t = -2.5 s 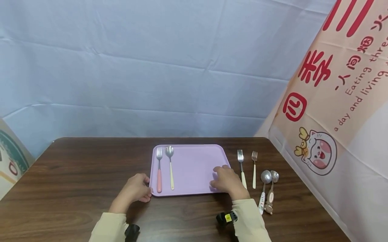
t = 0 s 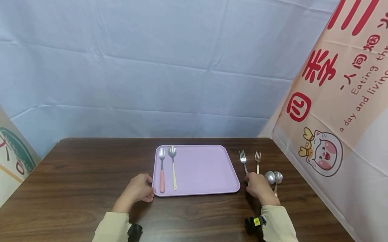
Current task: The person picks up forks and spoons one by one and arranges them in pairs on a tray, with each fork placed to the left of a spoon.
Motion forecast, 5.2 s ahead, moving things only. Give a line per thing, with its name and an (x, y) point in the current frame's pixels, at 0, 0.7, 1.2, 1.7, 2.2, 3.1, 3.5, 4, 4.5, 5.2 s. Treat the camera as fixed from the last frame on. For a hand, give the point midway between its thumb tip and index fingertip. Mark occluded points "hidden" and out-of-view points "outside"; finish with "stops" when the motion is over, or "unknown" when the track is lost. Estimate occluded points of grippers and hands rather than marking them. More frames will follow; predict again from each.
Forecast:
large fork with cream handle: (246, 170) (247, 171) (246, 172) (246, 173) (246, 173) (243, 169) (234, 169) (224, 169) (213, 170) (200, 168)
right hand: (252, 184) (252, 186) (253, 186) (255, 189) (255, 188) (251, 184) (244, 183) (234, 182) (222, 183) (209, 181)

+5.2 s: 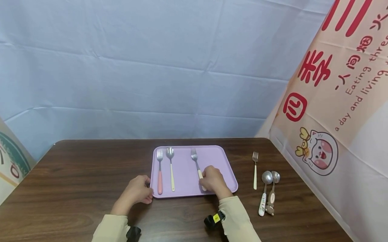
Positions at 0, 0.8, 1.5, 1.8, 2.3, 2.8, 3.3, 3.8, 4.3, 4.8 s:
large fork with cream handle: (198, 169) (187, 169) (185, 169) stops
right hand: (207, 181) (196, 182) (193, 182) (191, 182) (190, 183) (191, 183) (189, 178) (185, 181) (186, 182) (189, 182)

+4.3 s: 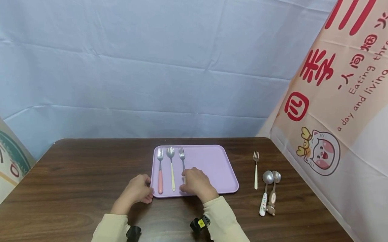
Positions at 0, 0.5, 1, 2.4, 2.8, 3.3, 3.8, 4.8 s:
right hand: (187, 182) (190, 181) (204, 178) (237, 178) (248, 179) (265, 188) (275, 193) (276, 197)

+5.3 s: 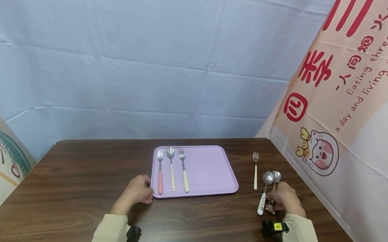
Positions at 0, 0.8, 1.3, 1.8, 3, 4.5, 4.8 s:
spoon with brown bear handle: (273, 190) (273, 189) (274, 188) (275, 186) (262, 182) (235, 175) (229, 173)
right hand: (276, 197) (276, 197) (277, 195) (278, 194) (267, 189) (240, 181) (233, 180)

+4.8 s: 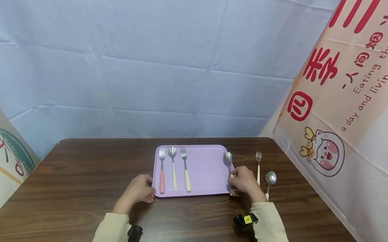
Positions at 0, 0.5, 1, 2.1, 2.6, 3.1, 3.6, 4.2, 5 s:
spoon with brown bear handle: (231, 174) (223, 172) (214, 171) (200, 171) (197, 169) stops
right hand: (236, 180) (227, 177) (218, 176) (204, 175) (202, 175) stops

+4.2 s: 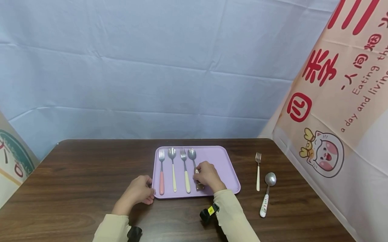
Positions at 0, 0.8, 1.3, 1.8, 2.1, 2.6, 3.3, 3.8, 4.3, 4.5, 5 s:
right hand: (200, 176) (201, 176) (199, 179) (198, 182) (200, 182) (205, 179) (221, 175) (232, 174) (242, 175) (246, 175) (255, 176)

